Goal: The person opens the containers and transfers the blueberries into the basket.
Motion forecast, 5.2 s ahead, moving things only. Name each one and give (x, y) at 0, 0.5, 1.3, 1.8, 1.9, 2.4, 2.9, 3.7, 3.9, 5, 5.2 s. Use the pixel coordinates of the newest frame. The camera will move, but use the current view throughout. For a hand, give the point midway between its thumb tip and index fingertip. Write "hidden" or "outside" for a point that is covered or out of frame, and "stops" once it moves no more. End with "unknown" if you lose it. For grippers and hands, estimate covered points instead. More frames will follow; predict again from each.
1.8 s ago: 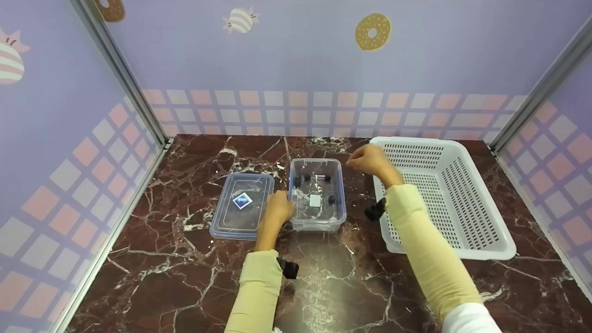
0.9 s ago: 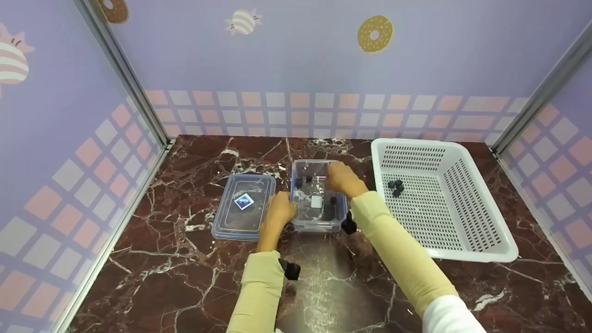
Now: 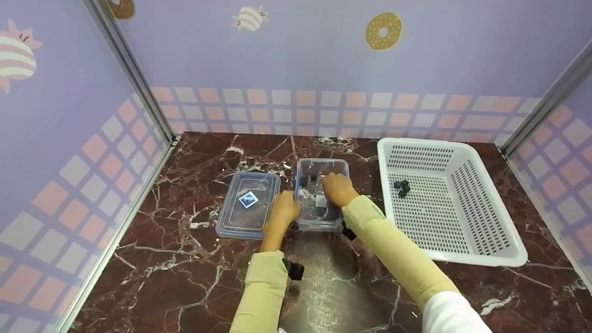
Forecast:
dark blueberry: hidden hidden hidden (327, 184) (327, 183) (339, 175) (358, 170) (389, 167) (400, 170) (418, 197) (416, 195)
right hand: (326, 184) (324, 190) (329, 189) (323, 178) (324, 176) (337, 168) (356, 163) (388, 160) (398, 164) (416, 190) (419, 189)

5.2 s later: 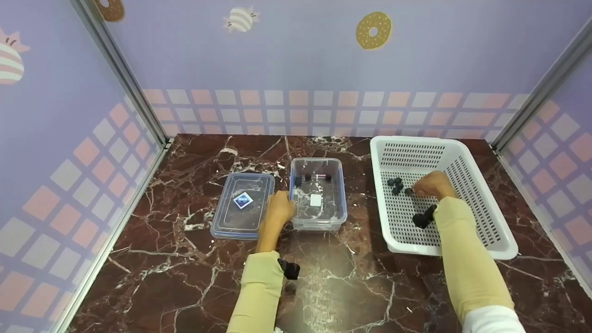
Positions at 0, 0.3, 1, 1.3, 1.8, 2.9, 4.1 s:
right hand: (412, 186) (411, 179) (390, 158) (374, 153) (350, 152) (324, 165) (320, 163)

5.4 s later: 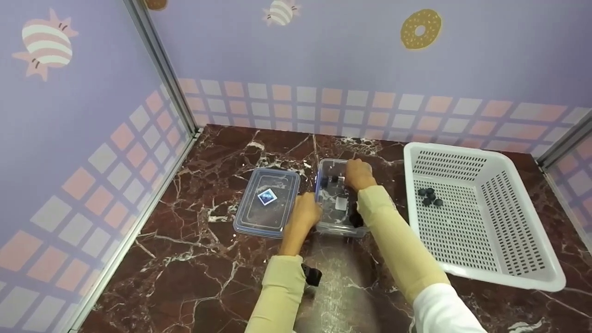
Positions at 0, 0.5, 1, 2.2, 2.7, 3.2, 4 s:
dark blueberry: hidden hidden (348, 177) (369, 166) (389, 163) (413, 166) (433, 192)
right hand: (348, 170) (343, 175) (346, 170) (366, 161) (386, 158) (412, 160) (431, 184)

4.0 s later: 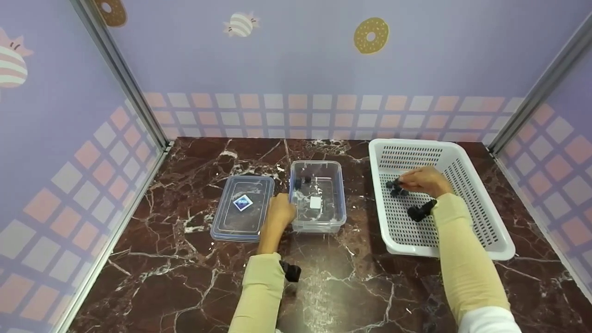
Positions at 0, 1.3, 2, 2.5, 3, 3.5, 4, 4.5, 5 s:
dark blueberry: (397, 183) (403, 200) (398, 202) stops
right hand: (395, 176) (400, 195) (402, 188) (388, 159) (364, 150) (343, 155) (325, 162) (312, 172) (305, 179)

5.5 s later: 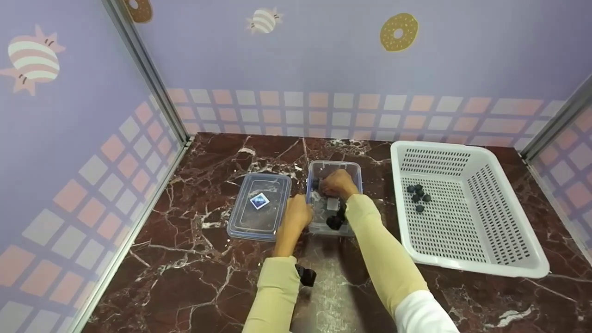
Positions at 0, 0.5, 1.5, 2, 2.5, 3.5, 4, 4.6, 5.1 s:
dark blueberry: (315, 186) (315, 187) (321, 180) (335, 171) (355, 163) (403, 161) (412, 191) (410, 198) hidden
right hand: (319, 183) (317, 183) (321, 177) (332, 167) (354, 158) (401, 159) (410, 187) (406, 192) (399, 163)

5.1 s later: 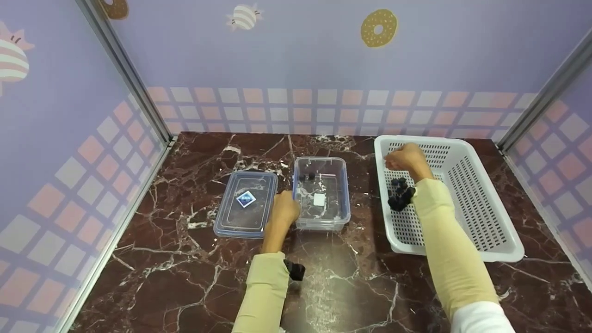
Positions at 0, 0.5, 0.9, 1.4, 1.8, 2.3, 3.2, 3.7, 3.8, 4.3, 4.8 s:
dark blueberry: (311, 176) (311, 176) (311, 176) (311, 176) (311, 176) (311, 176) (312, 178) (315, 168) (316, 167) (328, 159) (348, 155)
right hand: (382, 157) (355, 150) (334, 158) (323, 165) (317, 169) (312, 171) (313, 171) (315, 165) (315, 164) (327, 157) (347, 151)

